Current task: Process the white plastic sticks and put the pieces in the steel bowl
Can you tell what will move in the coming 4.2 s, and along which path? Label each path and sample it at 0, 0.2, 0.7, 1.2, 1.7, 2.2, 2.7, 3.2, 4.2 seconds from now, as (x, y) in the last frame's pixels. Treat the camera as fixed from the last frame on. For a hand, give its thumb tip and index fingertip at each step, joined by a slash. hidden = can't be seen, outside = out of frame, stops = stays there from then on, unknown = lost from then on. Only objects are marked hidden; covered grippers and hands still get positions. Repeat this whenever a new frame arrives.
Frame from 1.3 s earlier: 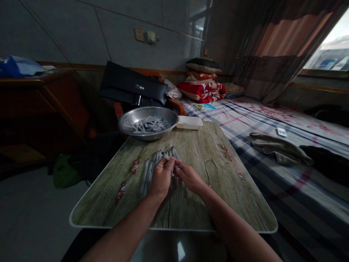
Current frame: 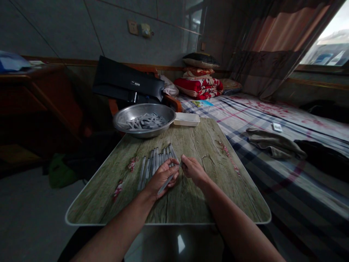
white plastic stick: (169, 179) (165, 171) (164, 162) (164, 161) (164, 161) (164, 161) (163, 161) (163, 160) (150, 161)
left hand: (179, 167)/(177, 164) (175, 164)/(175, 161) (171, 159)/(172, 160) (171, 159)/(171, 159) (172, 159)/(170, 158) (173, 160)/(171, 159) (172, 160)/(170, 159) (171, 159)/(169, 159) (153, 155)/(153, 154)
right hand: (181, 154)/(185, 166) (181, 154)/(186, 165) (180, 156)/(184, 164) (180, 156)/(183, 165) (181, 156)/(182, 163) (181, 156)/(183, 166) (179, 158)/(182, 165) (179, 162)/(182, 161) (182, 181)/(183, 181)

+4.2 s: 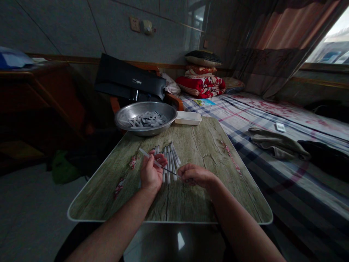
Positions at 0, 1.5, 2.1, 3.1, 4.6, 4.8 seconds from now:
white plastic stick: (151, 159) (172, 180) (167, 181) hidden hidden hidden
white plastic stick: hidden hidden (175, 154) (179, 159) (171, 157) (169, 158)
left hand: (154, 153)/(154, 152) (178, 168)/(179, 167) (169, 167)/(170, 167) (149, 98)/(154, 101) (177, 157)/(176, 158) (176, 159)/(174, 160)
right hand: (183, 179)/(184, 179) (176, 167)/(170, 165) (184, 166)/(175, 157) (184, 166)/(181, 163) (175, 165)/(177, 171) (175, 166)/(176, 172)

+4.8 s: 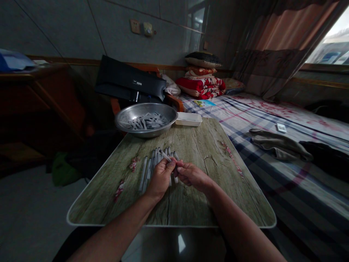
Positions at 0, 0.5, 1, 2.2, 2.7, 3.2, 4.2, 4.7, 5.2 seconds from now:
white plastic stick: (170, 160) (171, 160) (170, 161) (172, 175) (177, 173) (167, 159) stops
left hand: (177, 161)/(175, 162) (175, 160)/(175, 161) (175, 161)/(174, 161) (179, 169)/(179, 165) (181, 172)/(182, 162) (172, 158)/(173, 158) (169, 157)/(170, 157) stops
right hand: (176, 168)/(177, 174) (175, 166)/(177, 173) (175, 167)/(177, 177) (185, 155)/(190, 165) (187, 153)/(192, 164) (183, 155)/(187, 164) (181, 161)/(184, 163) (182, 160)/(184, 161) (184, 157)/(182, 161)

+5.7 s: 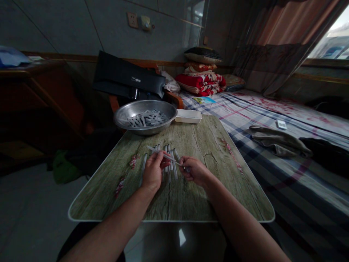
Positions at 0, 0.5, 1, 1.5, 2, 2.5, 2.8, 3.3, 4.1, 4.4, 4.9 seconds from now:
white plastic stick: (161, 154) (148, 156) (167, 172) (171, 178) (173, 174) (170, 172) (155, 153) hidden hidden hidden hidden
white plastic stick: hidden hidden hidden hidden hidden (181, 163) (179, 158) (180, 161) (175, 155) (172, 153) (171, 156)
thin dark ink refill: (178, 164) (173, 166) (167, 158) hidden hidden hidden hidden hidden hidden hidden hidden
left hand: (163, 151)/(165, 154) (149, 150)/(148, 150) (171, 156)/(171, 157) (174, 169)/(176, 164) (173, 167)/(174, 162) (170, 165)/(171, 159) (159, 152)/(158, 145) unknown
right hand: (182, 165)/(182, 164) (183, 170)/(186, 171) (175, 164)/(178, 168) (184, 159)/(185, 155) (177, 164)/(170, 162) (186, 159)/(180, 155) (185, 166)/(181, 162) (185, 168)/(183, 164) (179, 160)/(176, 166) (177, 160)/(179, 168) (176, 163)/(168, 159)

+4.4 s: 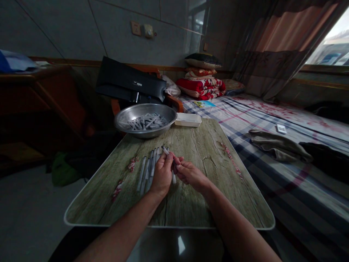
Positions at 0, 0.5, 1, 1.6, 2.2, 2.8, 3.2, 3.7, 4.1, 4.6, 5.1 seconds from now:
white plastic stick: (171, 156) (170, 160) (168, 160) (169, 161) (167, 160) (168, 161) (167, 162) (167, 160) (163, 163) (170, 179) (169, 164)
left hand: (172, 153)/(174, 158) (174, 160)/(171, 159) (173, 160)/(169, 159) (174, 161)/(171, 162) (171, 159)/(168, 159) (172, 159)/(170, 160) (172, 159)/(170, 161) (171, 159)/(169, 160) (165, 153)/(165, 155) (178, 168)/(180, 167) (176, 163)/(178, 162)
right hand: (175, 164)/(177, 172) (174, 167)/(166, 163) (174, 171)/(166, 163) (174, 177)/(167, 176) (172, 172)/(164, 163) (173, 173)/(166, 170) (173, 168)/(166, 170) (172, 168)/(166, 169) (183, 164)/(180, 165) (183, 156)/(188, 168) (185, 154)/(188, 166)

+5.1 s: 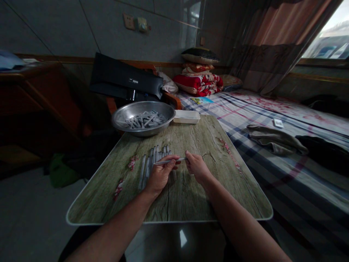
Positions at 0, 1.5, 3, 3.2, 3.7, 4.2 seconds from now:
white plastic stick: (169, 161) (165, 157) (162, 157) (155, 155) (165, 171) (172, 179)
left hand: (176, 160)/(178, 159) (169, 154)/(171, 156) (164, 152)/(168, 156) (156, 150)/(160, 155) (171, 157)/(170, 155) (177, 172)/(179, 162)
right hand: (185, 150)/(189, 162) (181, 156)/(185, 161) (182, 161)/(182, 160) (181, 159)/(185, 162) (183, 155)/(185, 159) (187, 161)/(184, 156)

